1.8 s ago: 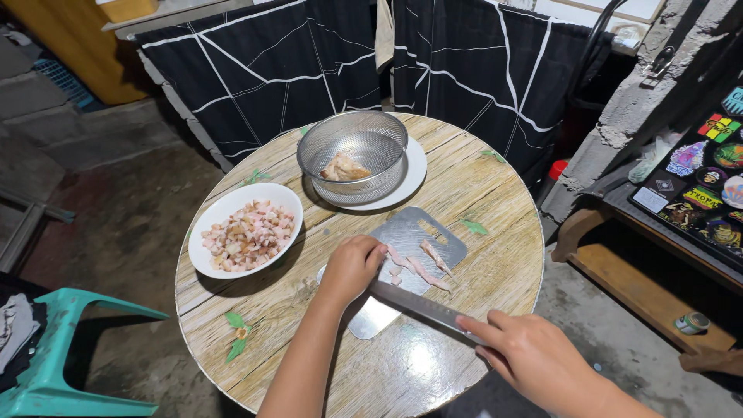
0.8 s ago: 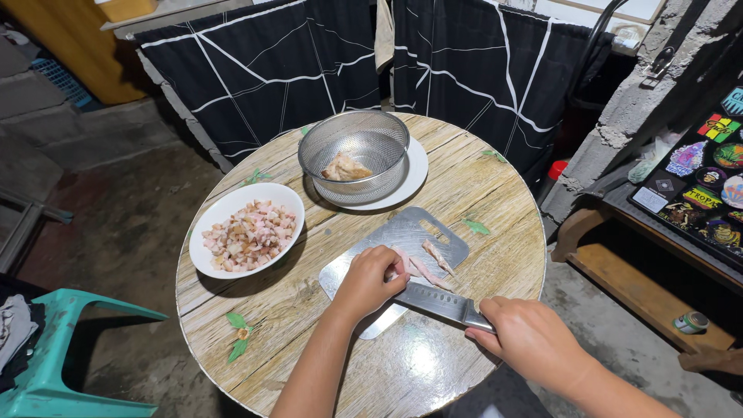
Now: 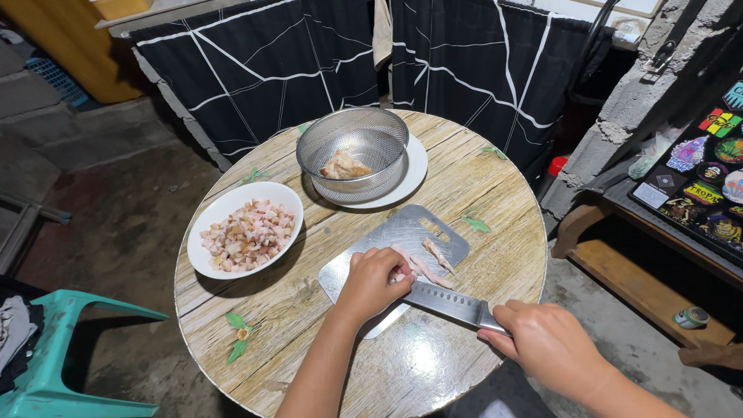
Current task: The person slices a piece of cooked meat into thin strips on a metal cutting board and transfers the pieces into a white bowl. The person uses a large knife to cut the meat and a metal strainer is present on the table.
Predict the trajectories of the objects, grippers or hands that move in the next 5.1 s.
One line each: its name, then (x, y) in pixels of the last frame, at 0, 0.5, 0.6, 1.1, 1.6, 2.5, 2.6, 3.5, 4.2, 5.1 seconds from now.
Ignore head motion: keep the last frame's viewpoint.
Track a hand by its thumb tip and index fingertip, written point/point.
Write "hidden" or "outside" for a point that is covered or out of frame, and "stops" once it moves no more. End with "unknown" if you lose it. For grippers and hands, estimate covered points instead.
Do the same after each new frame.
large kitchen knife: (453, 305) (406, 262) (371, 239) (363, 211) (438, 227) (425, 283) (409, 275) (389, 271) (402, 267) (367, 266)
small bunch of diced meat: (401, 276) (344, 241) (307, 227) hidden hidden hidden hidden hidden hidden hidden
left hand: (411, 280)/(402, 275) (356, 242)/(349, 238) (320, 223)/(313, 219) (229, 210)/(220, 202) (400, 257)/(401, 248) (386, 262)/(380, 262) (385, 262)/(380, 262) (377, 266)/(372, 267) (376, 270)/(373, 271) (367, 276)/(362, 276)
right hand: (480, 337)/(504, 327) (438, 289)/(460, 276) (404, 270)/(427, 255) (404, 242)/(425, 238) (473, 271)/(487, 278) (499, 337)/(449, 281) (474, 331)/(431, 279) (453, 326)/(414, 276) (460, 326)/(422, 271) (419, 315)/(389, 272)

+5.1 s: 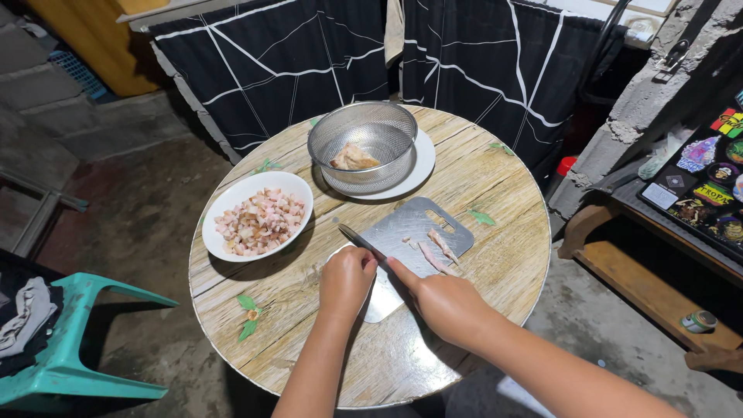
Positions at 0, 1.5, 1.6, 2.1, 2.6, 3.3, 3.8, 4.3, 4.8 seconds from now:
large kitchen knife: (374, 251) (416, 287) (408, 291) (386, 288) (430, 309) (448, 282) (411, 252) (371, 209) (438, 196)
short pink meat strip: hidden (363, 267) (363, 268) (386, 272) (389, 266) (404, 250) (357, 230) hidden hidden
long pink meat strip: (435, 261) (435, 261) (435, 261) (435, 261) (435, 261) (435, 261) (435, 261) (435, 261) (450, 253)
left hand: (373, 262)/(368, 261) (364, 273)/(356, 267) (363, 273)/(356, 270) (360, 277)/(353, 274) (385, 258)/(383, 255) (417, 256)/(409, 252) (371, 233)/(367, 230) (251, 191)/(247, 187) (439, 265)/(433, 256)
right hand: (423, 299)/(394, 257) (487, 350)/(439, 290) (481, 353)/(433, 291) (452, 345)/(413, 289) (495, 357)/(460, 317) (486, 321)/(463, 289) (459, 293)/(426, 256) (421, 236)/(430, 227) (476, 240)/(493, 239)

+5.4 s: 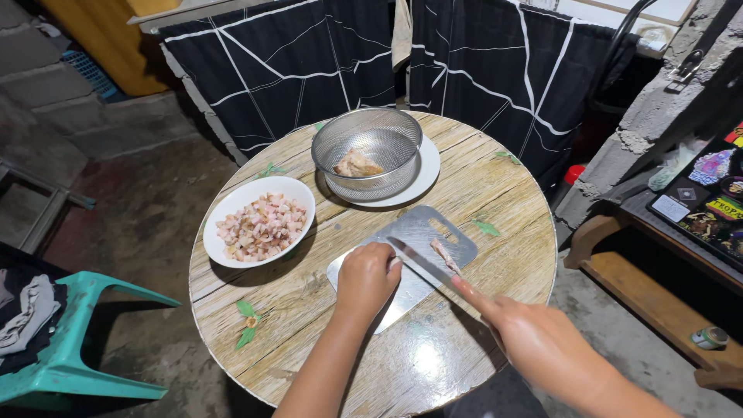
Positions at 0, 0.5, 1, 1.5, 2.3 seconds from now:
large kitchen knife: (431, 268) (415, 270) (412, 278) (427, 287) (391, 265)
left hand: (399, 263)/(390, 258) (395, 262)/(390, 261) (389, 268)/(386, 266) stops
right hand: (507, 330)/(453, 271) (476, 328)/(437, 274) (485, 338)/(439, 281) (507, 358)/(454, 291) (447, 320)/(412, 270)

